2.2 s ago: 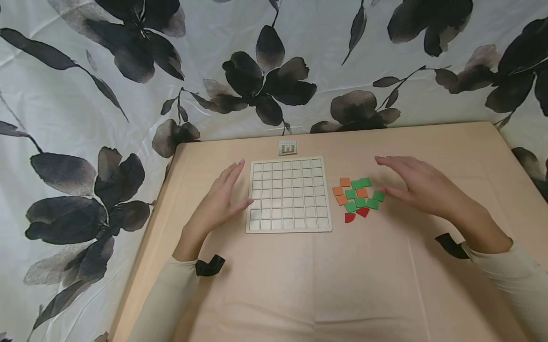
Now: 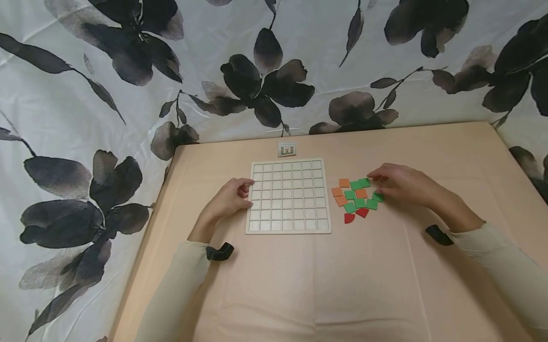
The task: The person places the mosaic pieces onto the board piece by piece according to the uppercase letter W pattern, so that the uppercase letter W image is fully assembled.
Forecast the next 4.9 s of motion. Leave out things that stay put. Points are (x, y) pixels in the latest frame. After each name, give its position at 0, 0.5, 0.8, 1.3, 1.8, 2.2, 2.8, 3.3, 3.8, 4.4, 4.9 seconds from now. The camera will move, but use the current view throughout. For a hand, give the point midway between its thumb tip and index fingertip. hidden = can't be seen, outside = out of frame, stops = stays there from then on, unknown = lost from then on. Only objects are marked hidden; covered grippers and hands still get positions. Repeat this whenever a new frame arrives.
green square mosaic tile: (365, 183) (365, 183) (365, 183) (364, 184) (366, 182) (366, 182) (369, 184) (366, 181) (356, 178) (342, 177) (329, 179)
right hand: (373, 186) (368, 184) (365, 185) (366, 185) (366, 186) (367, 186) (371, 187) (367, 183) (357, 179) (342, 181) (328, 183)

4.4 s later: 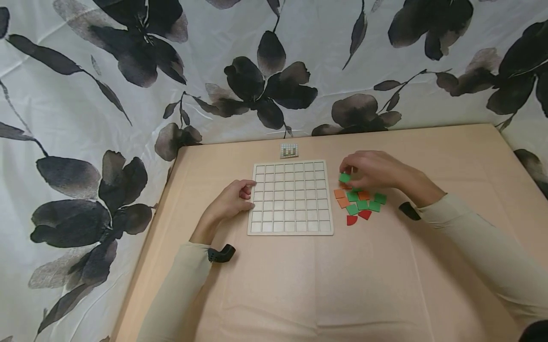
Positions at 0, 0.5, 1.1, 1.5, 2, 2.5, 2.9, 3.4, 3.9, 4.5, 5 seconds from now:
green square mosaic tile: (345, 178) (332, 180) (321, 182) (316, 182) (313, 183) stops
right hand: (344, 181) (330, 183) (319, 183) (314, 183) (311, 183) (308, 185) (308, 186) (309, 186) (308, 186) (325, 181) (341, 186)

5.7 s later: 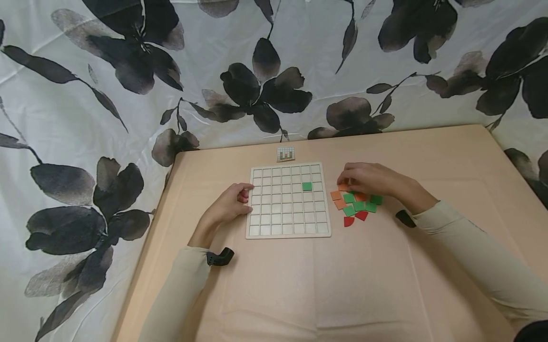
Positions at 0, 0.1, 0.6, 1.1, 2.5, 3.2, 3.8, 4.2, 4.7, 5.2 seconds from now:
orange square mosaic tile: (343, 187) (343, 187) (343, 186) (343, 185) (345, 180) (342, 181) (336, 183) (331, 184) (324, 187) (317, 190)
right hand: (343, 190) (342, 190) (343, 188) (343, 187) (345, 184) (342, 185) (336, 186) (330, 186) (323, 188) (315, 193)

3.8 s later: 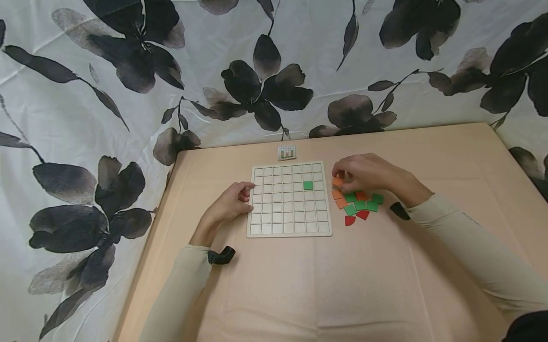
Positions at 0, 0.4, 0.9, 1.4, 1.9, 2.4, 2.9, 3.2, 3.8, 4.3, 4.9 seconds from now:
orange square mosaic tile: (337, 181) (332, 183) (325, 185) (318, 188) (312, 191) (310, 192) stops
right hand: (337, 184) (331, 185) (324, 186) (316, 191) (310, 193) (308, 193) (309, 194) (309, 195) (307, 196) (307, 197) (317, 190)

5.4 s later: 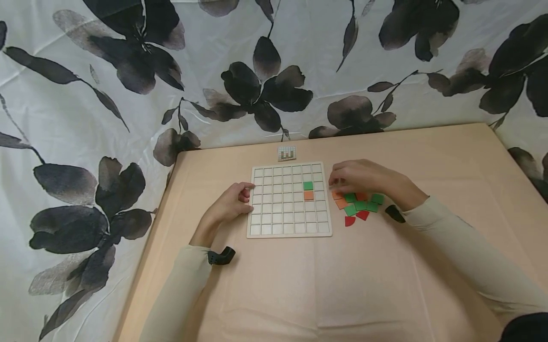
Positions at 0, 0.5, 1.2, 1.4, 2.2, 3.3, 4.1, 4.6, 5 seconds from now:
green square mosaic tile: hidden hidden (355, 186) (355, 186) (353, 184) (353, 181) (352, 180) (347, 180) (337, 185)
right hand: (333, 192) (350, 187) (355, 188) (356, 188) (354, 187) (355, 184) (354, 182) (346, 183) (337, 187)

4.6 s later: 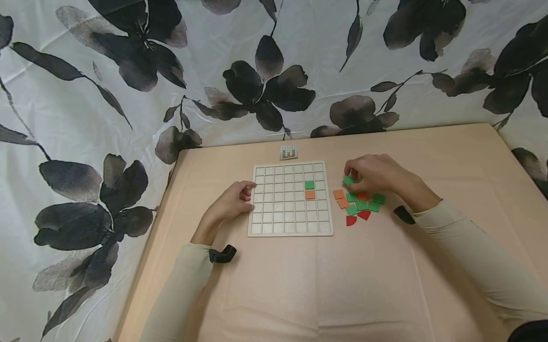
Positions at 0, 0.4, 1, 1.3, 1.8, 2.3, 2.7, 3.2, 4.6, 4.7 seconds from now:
green square mosaic tile: (348, 181) (339, 185) (330, 189) (325, 191) (320, 194) (317, 199) (314, 201) (313, 203) stops
right hand: (347, 184) (338, 188) (328, 192) (325, 193) (319, 197) (316, 200) (313, 202) (311, 203) (318, 204) (321, 204)

